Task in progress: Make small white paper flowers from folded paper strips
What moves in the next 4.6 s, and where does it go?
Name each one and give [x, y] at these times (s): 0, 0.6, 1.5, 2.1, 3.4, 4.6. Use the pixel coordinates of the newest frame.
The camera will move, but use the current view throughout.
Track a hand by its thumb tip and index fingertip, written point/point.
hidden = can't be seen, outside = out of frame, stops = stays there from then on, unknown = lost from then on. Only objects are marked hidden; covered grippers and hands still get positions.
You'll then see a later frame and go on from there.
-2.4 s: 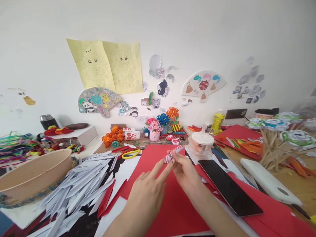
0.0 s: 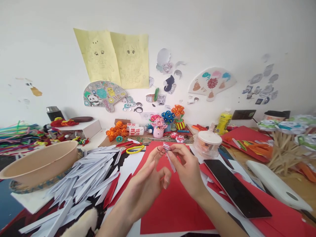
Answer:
bundle of folded white and red paper strips: [169, 155] [170, 155] [168, 153] [164, 157] [160, 157] [158, 163]
thin black elastic band: [161, 150] [164, 150] [162, 153] [160, 156] [163, 158] [160, 164]
left hand: [155, 160]/[163, 149] [152, 157]/[164, 146] [154, 163]/[163, 150] [160, 165]/[158, 154] [162, 172]/[164, 158] [155, 175]/[158, 163]
right hand: [170, 152]/[169, 151] [171, 151]/[170, 150] [175, 155]/[168, 153] [175, 158]/[165, 160] [166, 161]/[164, 165] [161, 164]/[164, 172]

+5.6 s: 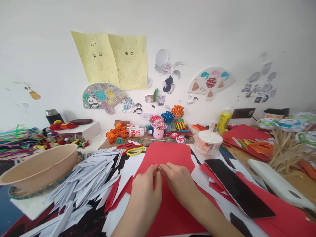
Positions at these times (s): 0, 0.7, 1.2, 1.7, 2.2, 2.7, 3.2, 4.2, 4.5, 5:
bundle of folded white and red paper strips: [159, 168] [157, 167] [164, 159] [165, 166] [166, 165] [168, 154] [166, 152] [169, 158] stops
thin black elastic band: hidden [160, 168] [164, 159] [161, 164] [163, 164] [164, 157] [163, 157] [165, 161] stops
left hand: [157, 173]/[160, 169] [157, 178]/[158, 176] [153, 158]/[156, 151] [159, 164]/[156, 172] [161, 163]/[155, 176] [162, 160]/[163, 168] [162, 161]/[164, 168] [163, 165]/[165, 174] [165, 165]/[165, 173] [166, 164]/[164, 175]
right hand: [164, 168]/[165, 177] [166, 168]/[163, 175] [165, 161]/[167, 170] [160, 168]/[159, 168] [162, 167]/[163, 167] [166, 161]/[166, 160] [167, 161]/[165, 163] [168, 166]/[169, 173] [169, 165]/[172, 173] [175, 161]/[176, 167]

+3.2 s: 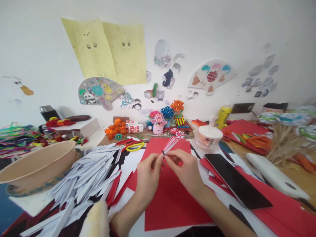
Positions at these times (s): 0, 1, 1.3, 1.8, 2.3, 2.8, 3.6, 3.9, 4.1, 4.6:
thin black elastic band: [163, 153] [166, 157] [166, 157] [168, 156] [164, 155] [166, 156] [165, 153] [170, 158] [169, 162] [168, 162]
left hand: [163, 157]/[165, 164] [164, 160]/[165, 169] [166, 160]/[166, 169] [166, 160]/[165, 171] [162, 156]/[163, 167] [164, 159]/[165, 168] [161, 153]/[164, 167] [165, 157]/[166, 169] [164, 165]/[167, 167] [161, 167]/[164, 176]
right hand: [168, 157]/[166, 159] [168, 161]/[169, 169] [169, 161]/[173, 168] [176, 157]/[177, 163] [167, 159]/[167, 164] [168, 160]/[168, 168] [166, 154]/[164, 152] [170, 150]/[170, 154] [169, 152]/[171, 158] [165, 157]/[172, 159]

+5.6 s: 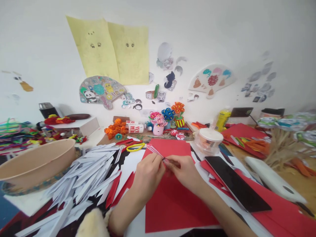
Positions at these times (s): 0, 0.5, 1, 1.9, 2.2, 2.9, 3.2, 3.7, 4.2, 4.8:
left hand: [160, 162]/[161, 169] [161, 162]/[161, 168] [155, 165]/[159, 170] [158, 165]/[157, 173] [156, 163]/[156, 171] [158, 163]/[159, 166] [158, 165]/[159, 173] [156, 165]/[153, 171] [158, 160]/[159, 165] [157, 166]/[156, 173]
right hand: [164, 161]/[165, 170] [165, 161]/[169, 171] [167, 164]/[173, 173] [166, 166]/[171, 177] [165, 165]/[169, 176] [167, 163]/[170, 174] [167, 167]/[167, 177] [164, 167]/[164, 177] [163, 158]/[165, 169] [162, 164]/[167, 176]

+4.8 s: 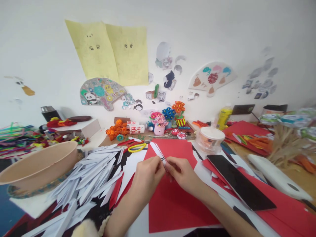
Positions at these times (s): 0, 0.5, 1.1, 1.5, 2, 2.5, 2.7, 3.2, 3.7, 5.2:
bundle of folded white and red paper strips: [161, 157] [160, 159] [165, 168] [164, 169] [163, 159] [164, 155] [162, 155] [161, 159] [158, 157] [157, 159]
thin black elastic band: [163, 159] [163, 161] [163, 167] [164, 169] [163, 159] [164, 155] [162, 155] [160, 158] [158, 156] [158, 159]
left hand: [159, 166]/[158, 173] [157, 168]/[157, 175] [166, 168]/[161, 174] [168, 171]/[162, 178] [159, 161]/[165, 159] [160, 158]/[161, 160] [160, 159]/[162, 161] [159, 162]/[160, 168] [155, 161]/[156, 164] [152, 164]/[152, 170]
right hand: [164, 164]/[169, 176] [164, 165]/[171, 175] [172, 166]/[170, 174] [175, 167]/[170, 174] [169, 160]/[166, 159] [166, 160]/[165, 161] [166, 161]/[164, 164] [167, 164]/[162, 167] [167, 164]/[162, 167] [162, 166]/[165, 172]

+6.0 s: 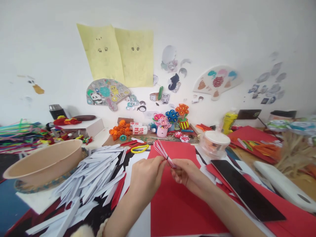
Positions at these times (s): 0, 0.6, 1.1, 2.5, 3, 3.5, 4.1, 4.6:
bundle of folded white and red paper strips: [166, 157] [168, 159] [166, 158] [166, 160] [165, 158] [162, 161] [159, 160] [161, 165]
thin black elastic band: [167, 158] [169, 160] [168, 162] [168, 162] [166, 160] [165, 163] [165, 164] [164, 166]
left hand: [162, 162]/[163, 165] [164, 164]/[166, 163] [161, 169]/[162, 175] [164, 165]/[165, 167] [162, 164]/[162, 167] [155, 169]/[161, 175] [158, 171]/[163, 177] [159, 168]/[160, 179]
right hand: [172, 160]/[169, 168] [171, 161]/[169, 171] [169, 163]/[172, 176] [171, 162]/[171, 174] [167, 166]/[169, 173] [169, 169]/[169, 175] [171, 172]/[168, 178] [172, 174]/[165, 174]

